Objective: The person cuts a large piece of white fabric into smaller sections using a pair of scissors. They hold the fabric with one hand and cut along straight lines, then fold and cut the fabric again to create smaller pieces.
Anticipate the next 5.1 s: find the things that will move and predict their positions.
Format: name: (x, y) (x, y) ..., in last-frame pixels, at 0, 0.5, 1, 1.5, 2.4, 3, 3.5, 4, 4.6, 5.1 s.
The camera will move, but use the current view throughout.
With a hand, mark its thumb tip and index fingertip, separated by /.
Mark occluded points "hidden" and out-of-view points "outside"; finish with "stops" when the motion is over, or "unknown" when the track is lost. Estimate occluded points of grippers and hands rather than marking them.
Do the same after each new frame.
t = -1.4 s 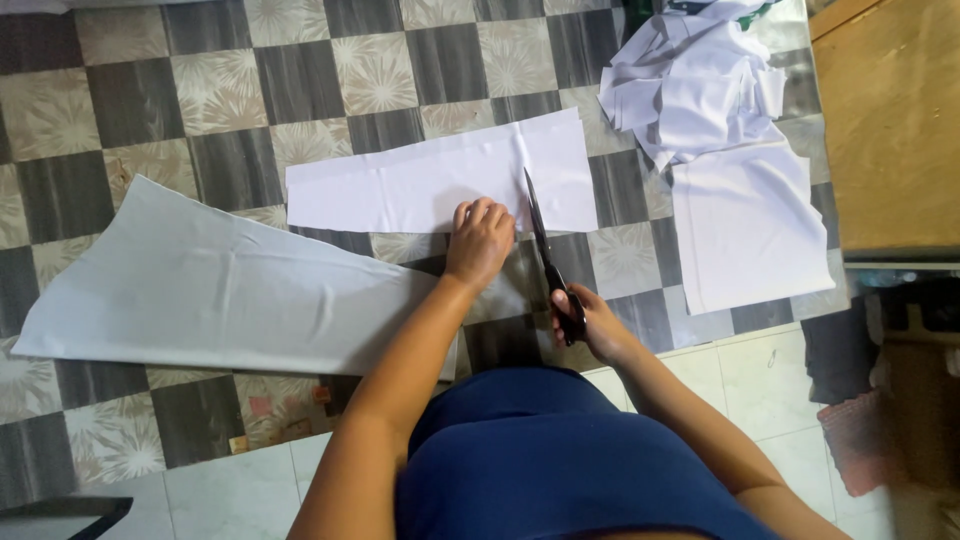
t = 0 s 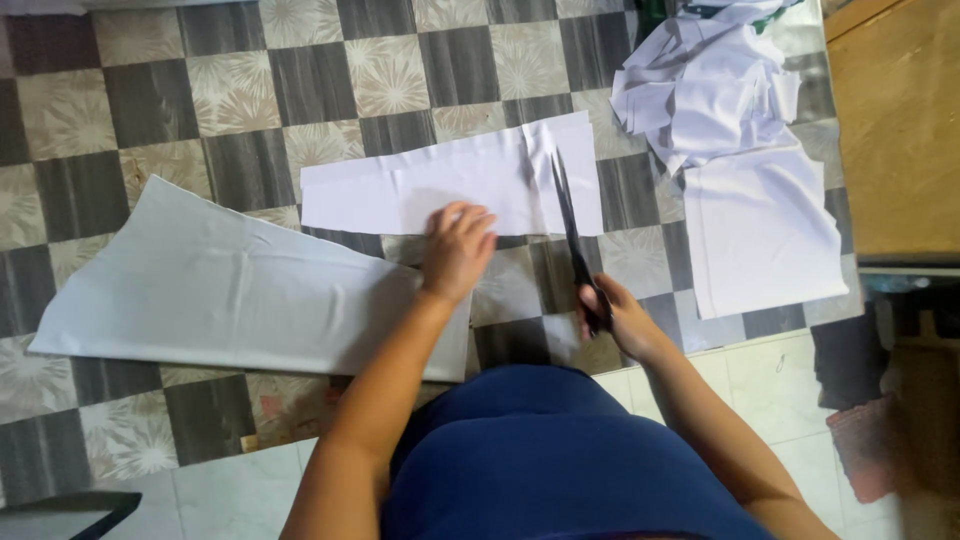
black scissors: (582, 270) (498, 334) (469, 307) (459, 270) (487, 249) (662, 303) (724, 348) (701, 341) (622, 291) (610, 253)
white fabric strip: (454, 183) (456, 183) (451, 182) (444, 181) (452, 180) (548, 156) (755, 26) hidden hidden hidden
large pale gray fabric piece: (240, 293) (240, 293) (240, 293) (240, 293) (240, 293) (240, 293) (240, 293) (240, 293) (287, 277) (296, 279)
left hand: (491, 234)/(493, 219) (414, 229)/(413, 228) (413, 229)/(411, 227) (412, 229)/(411, 225) (411, 220)/(408, 218) (582, 191)/(538, 128) (713, 63)/(775, 16) (627, 204)/(652, 159) (512, 296)/(500, 246) (491, 315)/(487, 313)
right hand: (576, 288)/(578, 298) (499, 353)/(505, 365) (459, 324)/(468, 330) (452, 286)/(460, 298) (480, 269)/(486, 273) (651, 333)/(649, 333) (714, 370)/(708, 370) (689, 366)/(689, 365) (610, 334)/(636, 318) (592, 291)/(622, 284)

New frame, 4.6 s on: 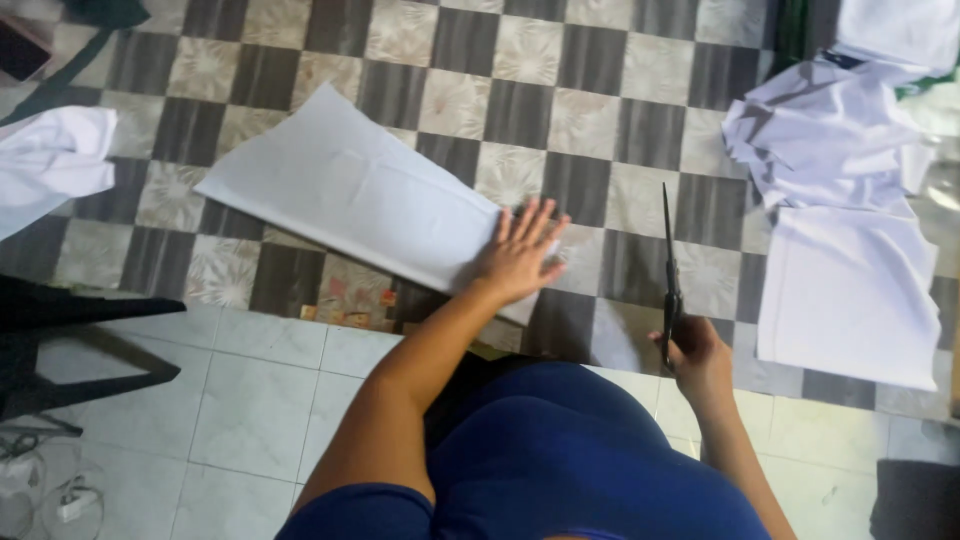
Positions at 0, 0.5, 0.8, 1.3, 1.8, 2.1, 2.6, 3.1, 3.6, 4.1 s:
black scissors: (670, 297) (669, 261) (682, 264) (692, 261) (685, 258) (684, 246) (664, 250) (376, 119) (402, 148) (387, 166)
large pale gray fabric piece: (375, 195) (381, 206) (338, 184) (362, 183) (311, 172) (300, 160) (244, 141) (259, 133) outside outside
left hand: (564, 266)/(568, 216) (536, 289)/(533, 285) (412, 209)/(421, 187) (249, 188)/(243, 159) (355, 232)/(363, 235) (243, 173)/(255, 152) (192, 160)/(132, 143) (260, 159)/(276, 186) outside outside
right hand: (646, 334)/(677, 329) (640, 292)/(672, 296) (654, 296)/(674, 296) (661, 287)/(682, 298) (651, 282)/(674, 294) (651, 278)/(671, 290) (626, 274)/(650, 284) (355, 148)/(386, 147) (368, 164)/(394, 179) (358, 179)/(379, 184)

